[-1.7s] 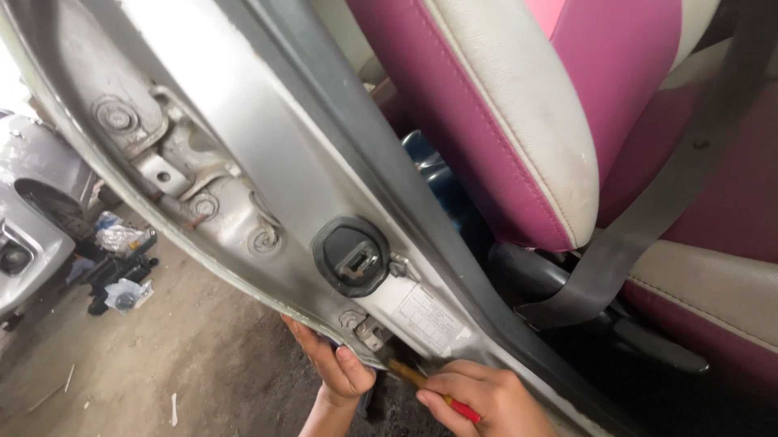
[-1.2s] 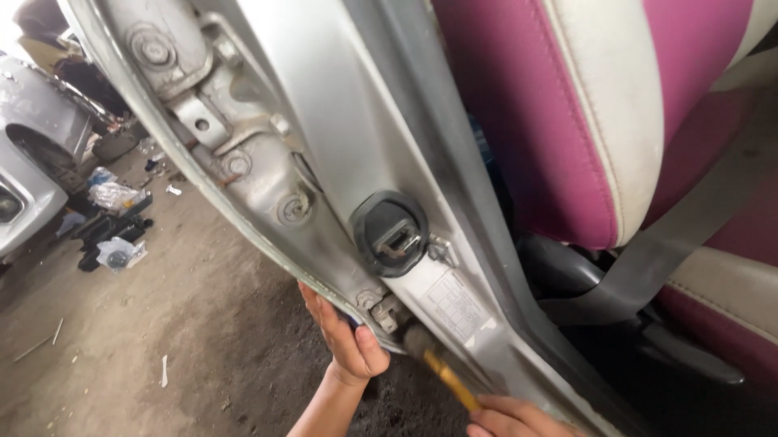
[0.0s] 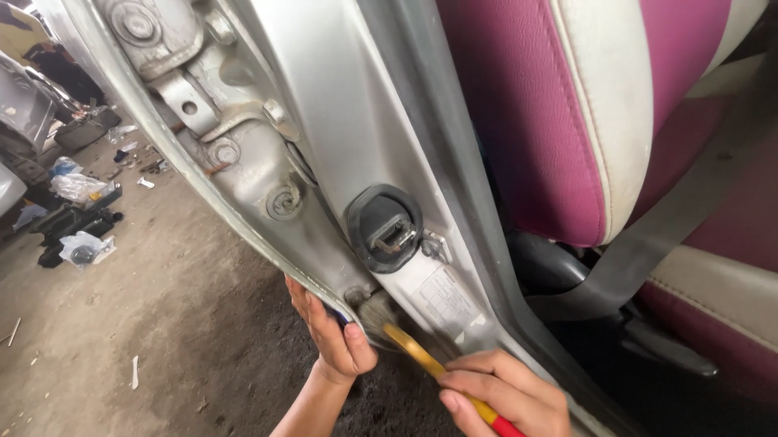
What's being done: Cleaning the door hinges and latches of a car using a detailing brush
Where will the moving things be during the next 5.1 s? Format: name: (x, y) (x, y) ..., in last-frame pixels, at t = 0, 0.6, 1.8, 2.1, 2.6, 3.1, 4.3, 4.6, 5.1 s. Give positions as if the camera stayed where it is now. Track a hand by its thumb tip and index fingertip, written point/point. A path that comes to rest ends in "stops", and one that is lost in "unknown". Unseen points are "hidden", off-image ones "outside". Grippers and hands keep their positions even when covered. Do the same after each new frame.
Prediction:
yellow detailing brush with red tip: (435, 368) (430, 378) (418, 379) (422, 376) (408, 365) (411, 370) (416, 375) (409, 367) (430, 375)
right hand: (435, 384)/(435, 379) (426, 397)/(427, 390) (421, 389)/(418, 396) (424, 387)/(421, 393) (403, 374)/(402, 374) (406, 370)/(409, 380) (407, 370)/(410, 377) (406, 370)/(404, 379) (418, 357)/(407, 379)

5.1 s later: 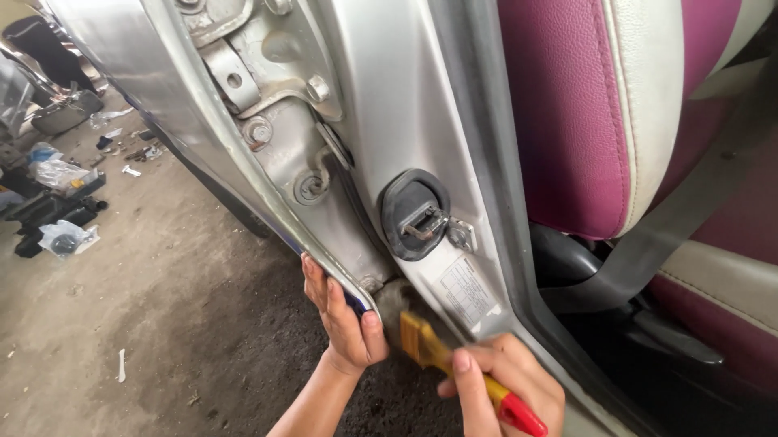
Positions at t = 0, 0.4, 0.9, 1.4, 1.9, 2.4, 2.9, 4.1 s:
yellow detailing brush with red tip: (462, 364) (431, 335) (445, 348) (431, 335) (422, 341) (412, 340) (412, 339) (513, 400)
right hand: (450, 346)/(438, 368) (429, 325)/(420, 340) (438, 334)/(424, 351) (422, 335)/(416, 349) (410, 338)/(418, 351) (383, 332)/(394, 335) (395, 337)/(397, 341) (535, 414)/(531, 430)

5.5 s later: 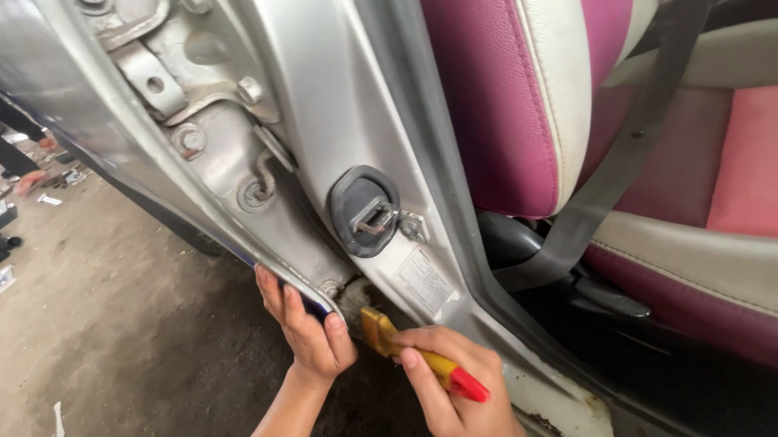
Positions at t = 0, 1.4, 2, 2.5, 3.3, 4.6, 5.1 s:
yellow detailing brush with red tip: (413, 351) (365, 346) (384, 336) (379, 330) (369, 344) (372, 342) (376, 342)
right hand: (401, 355)/(390, 342) (361, 360)/(351, 357) (375, 344)/(365, 338) (367, 346)/(358, 344) (365, 355)/(359, 353) (365, 356)/(359, 351) (371, 361)/(366, 361)

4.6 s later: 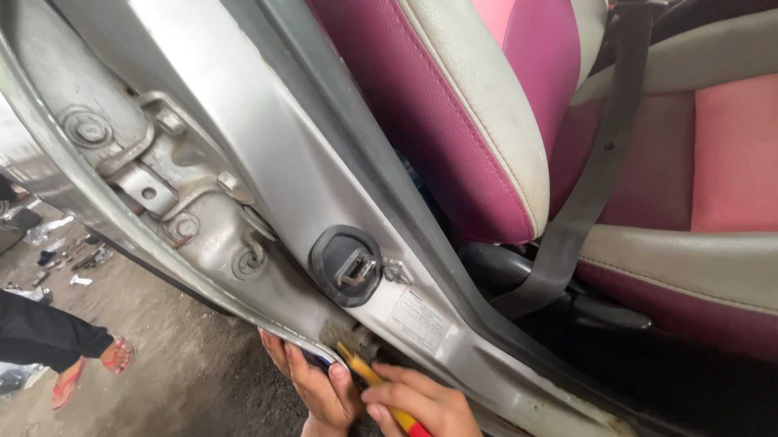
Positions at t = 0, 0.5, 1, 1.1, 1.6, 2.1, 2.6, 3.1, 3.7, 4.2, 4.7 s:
yellow detailing brush with red tip: (378, 386) (381, 386) (390, 373) (401, 372) (387, 377) (390, 378) (394, 375) (399, 390) (383, 385) (395, 380) (383, 374)
right hand: (372, 402)/(367, 397) (377, 406)/(374, 406) (385, 387)/(384, 381) (391, 385)/(390, 379) (379, 391)/(376, 390) (383, 389)/(381, 387) (381, 389)/(380, 386) (389, 387)/(386, 391) (377, 392)/(372, 389) (384, 388)/(382, 389) (377, 388)/(374, 390)

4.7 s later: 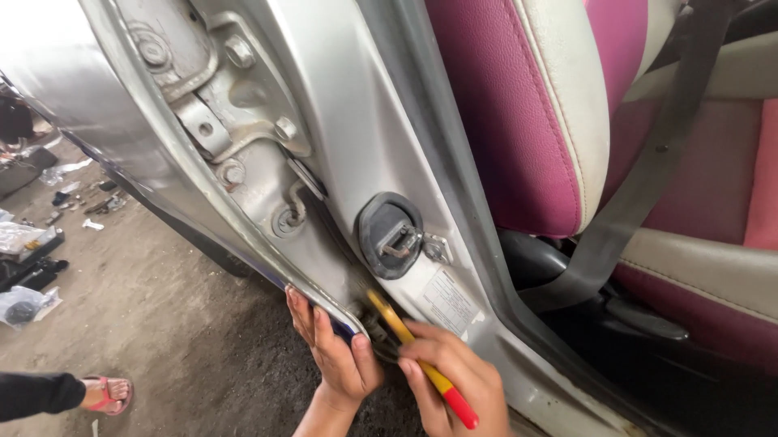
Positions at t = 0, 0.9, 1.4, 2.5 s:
yellow detailing brush with red tip: (416, 350) (422, 358) (421, 363) (433, 371)
right hand: (409, 363)/(404, 365) (409, 364)/(405, 372) (410, 368)/(407, 374) (418, 381)/(417, 366)

